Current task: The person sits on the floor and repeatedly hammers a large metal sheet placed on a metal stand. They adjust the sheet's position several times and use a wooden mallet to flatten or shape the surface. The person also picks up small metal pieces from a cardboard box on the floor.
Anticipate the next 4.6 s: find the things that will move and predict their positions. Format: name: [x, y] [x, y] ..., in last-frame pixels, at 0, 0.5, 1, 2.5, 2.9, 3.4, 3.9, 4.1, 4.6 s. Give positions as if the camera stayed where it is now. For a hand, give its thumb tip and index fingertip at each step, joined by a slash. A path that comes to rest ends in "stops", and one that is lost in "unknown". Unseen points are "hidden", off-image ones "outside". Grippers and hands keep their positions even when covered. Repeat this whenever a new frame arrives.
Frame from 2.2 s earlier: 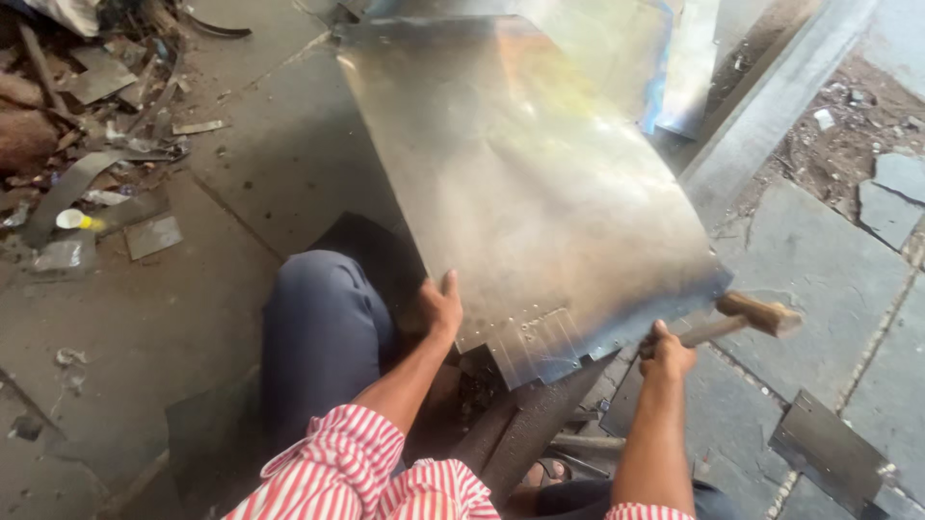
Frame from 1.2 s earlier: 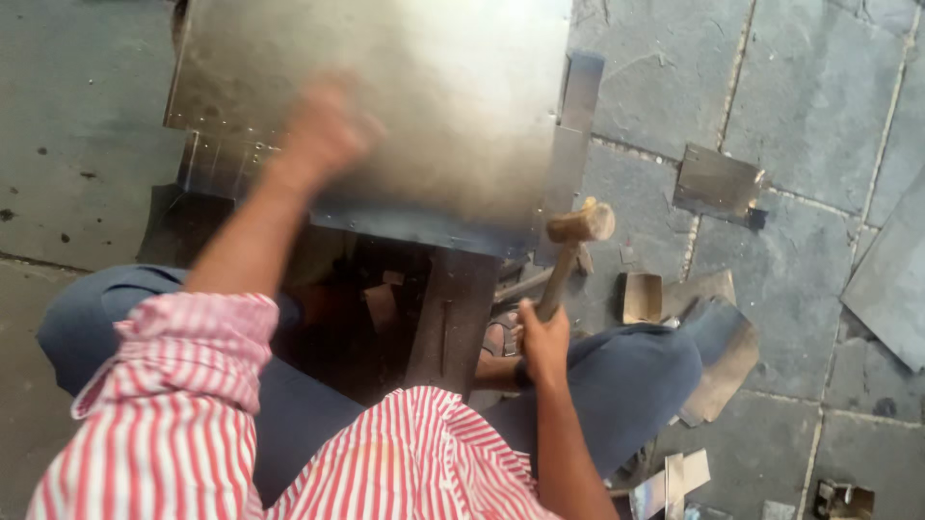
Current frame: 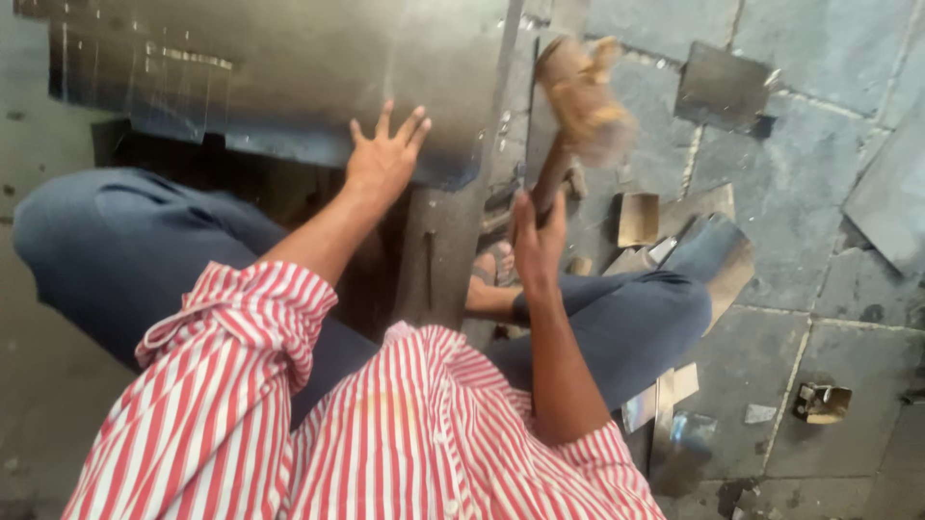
large metal sheet: [275, 72] [272, 72] [263, 81] outside outside outside [190, 12] [186, 24] [239, 9]
wooden mallet: [574, 123] [521, 140] [742, 124] [515, 43] [529, 52] [543, 32] outside outside [598, 86]
left hand: [403, 157]/[430, 116] [399, 155]/[423, 115] [370, 177]/[400, 139] [203, 188]/[254, 162] [379, 83]/[370, 11] [323, 113]/[346, 60] [325, 124]/[312, 87] [359, 115]/[355, 61] [251, 132]/[290, 95]
right hand: [523, 195]/[533, 196] [512, 222]/[526, 216] [587, 143]/[591, 145] [525, 135]/[543, 140] [518, 141]/[526, 144] [528, 115]/[534, 132] [523, 64]/[532, 79] [521, 69]/[535, 75] [561, 161]/[560, 179]

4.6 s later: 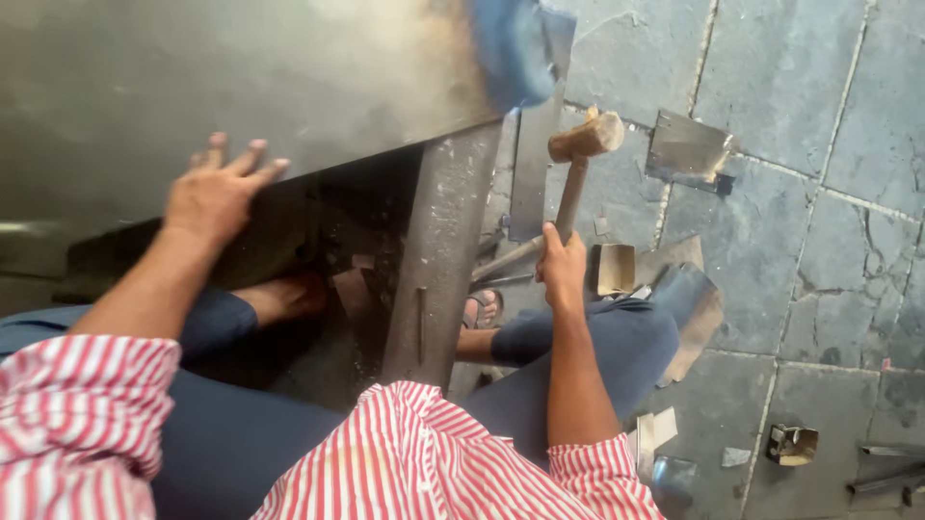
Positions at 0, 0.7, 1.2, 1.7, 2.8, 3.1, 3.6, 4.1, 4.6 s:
large metal sheet: [246, 79] [266, 112] [257, 131] [243, 134] [239, 115] [245, 126] [232, 102] [233, 109] [278, 151]
wooden mallet: [581, 159] [581, 168] [540, 212] [612, 184] [539, 93] [698, 94] [555, 52] [530, 213] [527, 218]
left hand: [248, 191]/[289, 157] [386, 166]/[420, 138] [311, 207]/[349, 168] [386, 204]/[415, 165] [383, 256]/[410, 216] [381, 262]/[412, 221] [381, 246]/[417, 210] [374, 240]/[412, 204] [376, 247]/[412, 204]
right hand: [548, 225]/[547, 240] [528, 238]/[531, 243] [520, 272]/[529, 274] [535, 271]/[534, 280] [528, 167]/[537, 172] [572, 114]/[569, 126] [537, 128]/[541, 139] [515, 240]/[527, 248] [494, 257]/[516, 248]

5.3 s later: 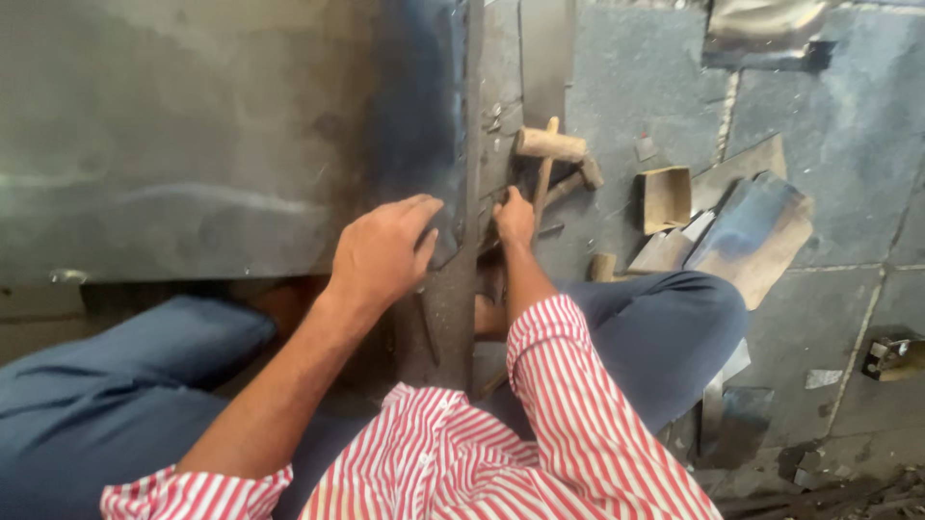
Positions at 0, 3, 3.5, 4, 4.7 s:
large metal sheet: [231, 130] [148, 87] stops
metal-headed hammer: [564, 186] outside outside outside outside
left hand: [434, 233]/[436, 201] outside unknown
right hand: [499, 202]/[508, 194] outside outside outside outside

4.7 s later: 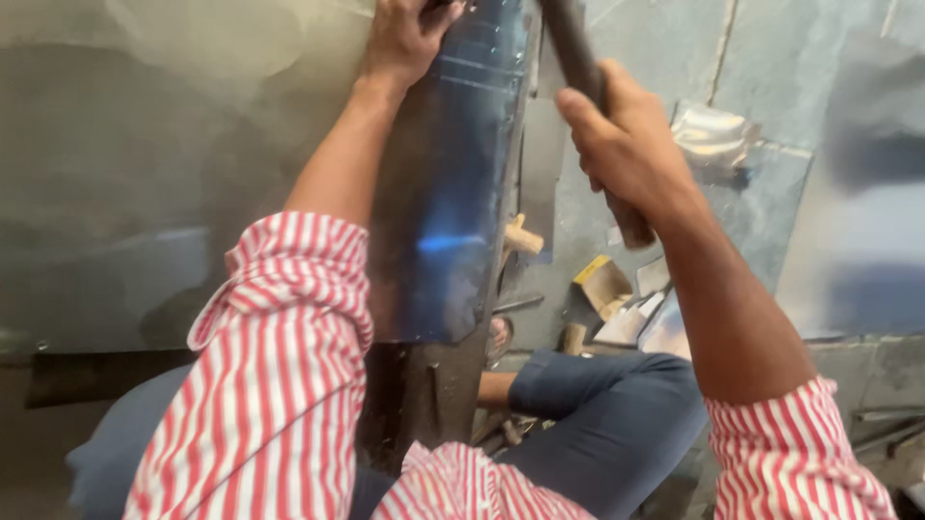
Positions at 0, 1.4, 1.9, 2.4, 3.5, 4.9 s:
metal-headed hammer: [578, 69] [580, 218] [550, 92] [533, 112] [574, 282] outside
short dark metal punch: [435, 10] [438, 27] [447, 32] [447, 41] [499, 43] [542, 73]
left hand: [467, 11]/[463, 3] [451, 29]/[439, 10] [465, 43]/[455, 2] [458, 54]/[454, 22] [497, 44]/[483, 29] [525, 80]/[522, 45]
right hand: [583, 107]/[593, 98] [561, 261]/[567, 267] [572, 153]/[578, 151] [569, 157]/[568, 159] [537, 310]/[540, 319] [857, 234]/[829, 233]

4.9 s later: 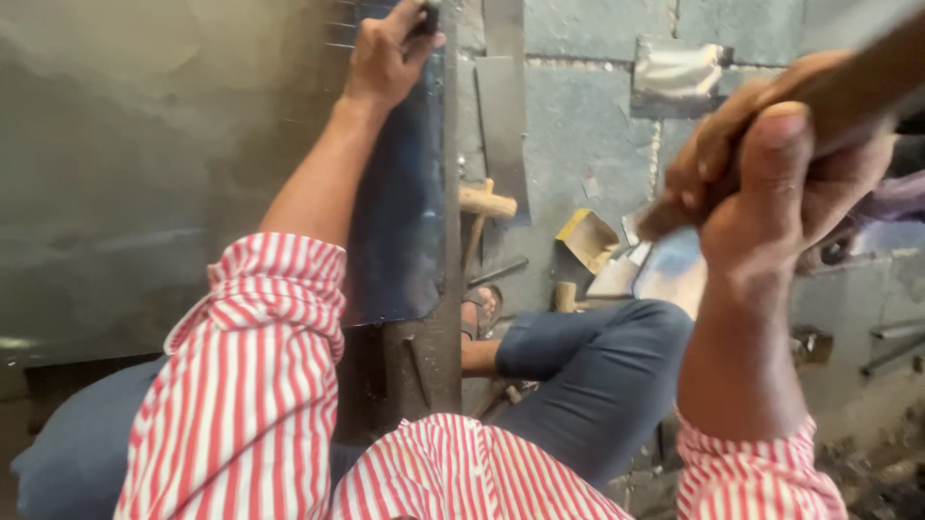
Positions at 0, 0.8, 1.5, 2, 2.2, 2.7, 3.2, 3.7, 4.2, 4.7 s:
large metal sheet: [210, 159] [210, 159] [210, 159] [210, 159] [210, 159] [210, 159] [175, 148] [186, 159] [201, 181] [184, 177]
wooden mallet: [483, 211] [483, 211] [483, 211] [483, 211] [488, 215] [540, 198] [783, 407] [541, 363] [641, 79] [376, 50]
metal-headed hammer: [846, 94] [840, 152] [526, 223] [526, 248] stops
short dark metal punch: [423, 22] [432, 37] [424, 26] [462, 48] [493, 67] [473, 141] [485, 277] stops
left hand: [443, 39]/[430, 3] [449, 51]/[439, 17] [439, 39]/[435, 25] [457, 58]/[444, 49] [485, 77]/[475, 74] [484, 145]/[472, 120] [435, 169]/[409, 124] [436, 144]/[383, 87] [422, 137]/[326, 30] [418, 133]/[317, 21]
right hand: [738, 127]/[715, 133] [830, 158]/[754, 169] [518, 245]/[530, 254] [512, 254]/[529, 246] [465, 257]/[487, 250] [503, 228]/[512, 233] [630, 268]/[638, 275] [466, 279]/[474, 282] [535, 191]/[540, 176] [457, 124]/[469, 134]

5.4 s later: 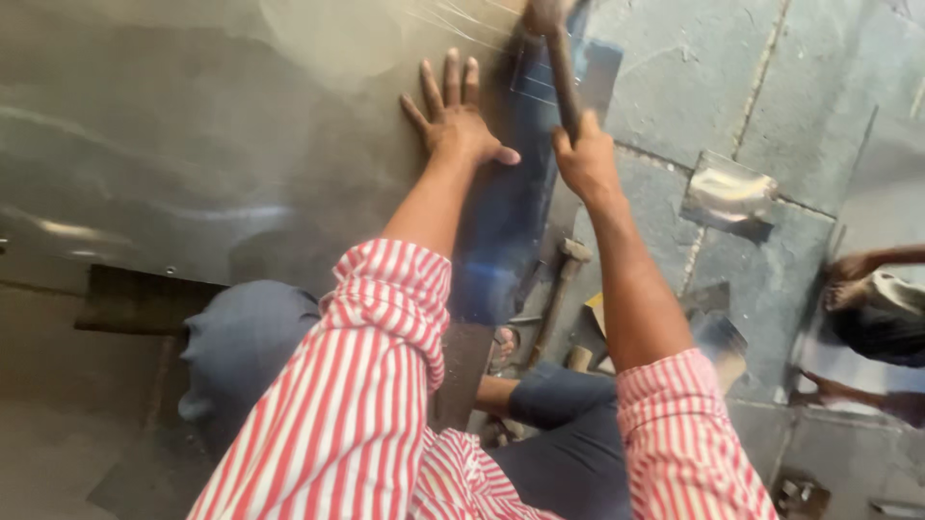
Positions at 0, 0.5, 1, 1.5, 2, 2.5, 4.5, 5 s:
large metal sheet: [275, 137] [278, 139] [285, 128] [282, 151] [291, 151] [234, 134] [402, 122] [375, 122]
wooden mallet: [558, 43] [785, 48] [617, 40] [637, 109] [578, 162] [566, 222] [586, 358] [646, 133]
left hand: [516, 161]/[465, 53] [515, 169]/[465, 64] [513, 161]/[464, 54] [489, 166]/[439, 58] [478, 170]/[447, 89] [306, 274]/[288, 290] [226, 59]/[160, 34] [218, 49]/[146, 47]
right hand: [577, 116]/[584, 119] [608, 117]/[611, 116] [595, 132]/[605, 138] [577, 199]/[585, 207] [562, 246]/[570, 249] [501, 287]/[526, 283] [525, 431]/[531, 433] [578, 205]/[592, 212]

